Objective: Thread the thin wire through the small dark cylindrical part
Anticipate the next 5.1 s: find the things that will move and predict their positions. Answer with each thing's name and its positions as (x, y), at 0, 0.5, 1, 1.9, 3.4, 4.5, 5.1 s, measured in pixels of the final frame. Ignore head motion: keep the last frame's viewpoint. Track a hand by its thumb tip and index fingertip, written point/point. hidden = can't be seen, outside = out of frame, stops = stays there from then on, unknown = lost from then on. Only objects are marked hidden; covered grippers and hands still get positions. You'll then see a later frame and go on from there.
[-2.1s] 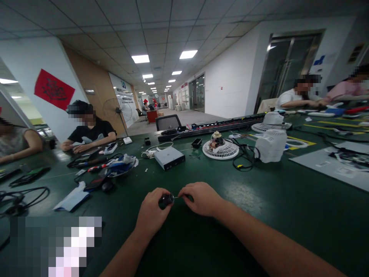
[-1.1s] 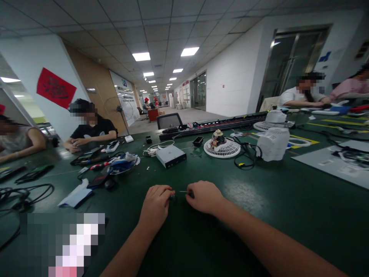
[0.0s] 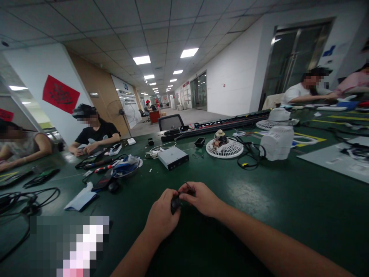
small dark cylindrical part: (175, 204) (176, 202) (175, 204) (175, 204) (172, 200) (174, 201) (169, 199)
thin metal pick with dark handle: (190, 189) (193, 188) (190, 191) (186, 193) (189, 197) (190, 200) (194, 186)
left hand: (176, 206)/(179, 198) (180, 206)/(179, 197) (180, 206)/(179, 203) (179, 206)/(179, 204) (174, 203)/(175, 199) (173, 205)/(178, 192) (170, 200)/(172, 190)
right hand: (181, 196)/(178, 195) (182, 196)/(180, 196) (182, 198)/(184, 199) (184, 199)/(183, 196) (190, 200)/(183, 199) (191, 203)/(187, 205) (191, 188)/(192, 191)

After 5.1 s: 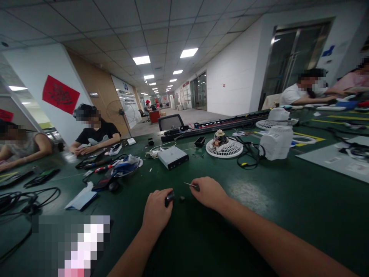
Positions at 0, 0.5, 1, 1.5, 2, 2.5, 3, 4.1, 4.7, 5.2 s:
thin metal pick with dark handle: (194, 185) (188, 189) (191, 187) (189, 190) (185, 189) (186, 195) stops
left hand: (170, 199)/(172, 190) (171, 200)/(174, 190) (180, 204)/(182, 193) (178, 205)/(180, 194) (173, 199)/(171, 192) (173, 200)/(172, 193) (174, 201)/(174, 194) (172, 202)/(174, 193) (175, 200)/(175, 192) (175, 202)/(175, 193)
right hand: (191, 187)/(192, 191) (187, 197)/(186, 195) (184, 194)/(183, 194) (183, 199)/(184, 197) (192, 190)/(186, 190) (192, 197)/(183, 196) (191, 195)/(184, 196) (190, 196)/(182, 197) (191, 191)/(183, 192) (192, 193)/(184, 195)

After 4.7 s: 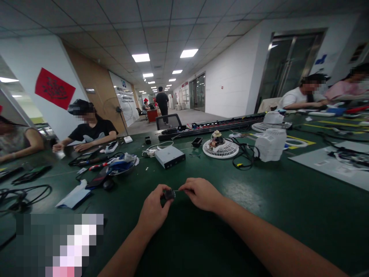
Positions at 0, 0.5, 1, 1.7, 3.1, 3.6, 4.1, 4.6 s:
thin metal pick with dark handle: (182, 190) (181, 192) (184, 193) (184, 186) (183, 184) (183, 190) (185, 193) (187, 196)
right hand: (187, 190)/(179, 191) (187, 192)/(179, 194) (188, 194)/(184, 195) (179, 197)/(181, 195) (185, 185)/(183, 186) (186, 191)/(183, 192) (186, 193)/(182, 194) (185, 197)/(182, 199)

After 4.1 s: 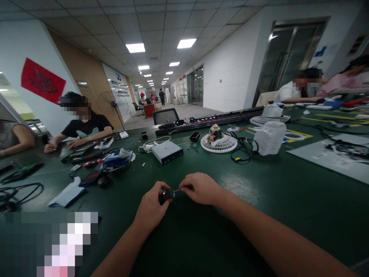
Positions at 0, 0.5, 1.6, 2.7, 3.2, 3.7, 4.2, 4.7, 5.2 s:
thin metal pick with dark handle: (183, 189) (185, 191) (186, 182) (181, 183) (180, 183) (181, 189) (182, 188) (182, 192) (183, 192)
right hand: (184, 189)/(180, 190) (183, 193)/(180, 194) (188, 193)/(186, 191) (177, 194)/(177, 192) (182, 184)/(177, 185) (183, 191)/(179, 191) (182, 190)/(178, 190) (183, 192)/(180, 193) (184, 194)/(182, 195)

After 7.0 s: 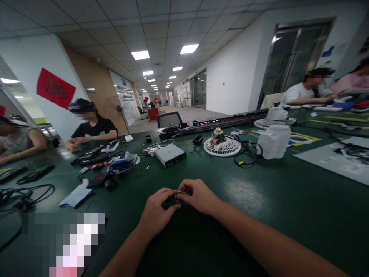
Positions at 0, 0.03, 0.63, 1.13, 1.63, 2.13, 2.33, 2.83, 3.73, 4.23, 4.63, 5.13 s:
small dark cylindrical part: (171, 200) (171, 200) (173, 203) (171, 196) (172, 199) (170, 200) (172, 199) (170, 198) (168, 200) (168, 200) (170, 198) (162, 193)
left hand: (178, 206)/(181, 195) (178, 205)/(181, 195) (177, 208)/(181, 199) (174, 200)/(175, 190) (174, 202)/(178, 194) (176, 203)/(177, 195) (177, 203)/(177, 196) (174, 201)/(174, 195) (171, 202)/(172, 197) (171, 202)/(175, 195) (168, 201)/(174, 192) (163, 195)/(167, 187)
right hand: (179, 198)/(178, 196) (178, 198)/(178, 195) (180, 205)/(180, 197) (178, 196)/(177, 195) (177, 200)/(179, 201) (180, 196)/(178, 196) (177, 198)/(179, 196) (177, 196)/(180, 193) (187, 194)/(180, 194) (188, 197)/(182, 197) (189, 192)/(187, 192) (180, 198)/(183, 193)

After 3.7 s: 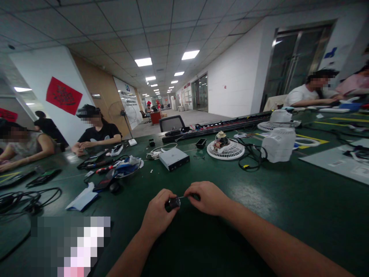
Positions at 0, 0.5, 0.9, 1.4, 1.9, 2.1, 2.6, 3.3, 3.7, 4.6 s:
small dark cylindrical part: (172, 204) (172, 204) (175, 202) (167, 197) (171, 199) (174, 200) (176, 201) (175, 204) (173, 202) (175, 198)
thin metal pick with dark handle: (190, 195) (191, 198) (189, 195) (188, 193) (188, 187) (188, 192) (190, 189) (186, 194) stops
left hand: (176, 206)/(177, 200) (175, 206)/(179, 199) (173, 205)/(179, 196) (167, 198)/(171, 191) (175, 202)/(175, 188) (179, 206)/(178, 190) (179, 207)/(180, 192) (179, 207)/(181, 193) (179, 206)/(181, 194) (177, 202)/(177, 191)
right hand: (191, 198)/(185, 198) (192, 201)/(186, 201) (193, 195)/(191, 195) (185, 202)/(188, 196) (184, 192)/(182, 190) (182, 198)/(179, 199) (182, 201)/(184, 199) (183, 202)/(184, 203) (184, 199)/(183, 199) (183, 194)/(183, 193)

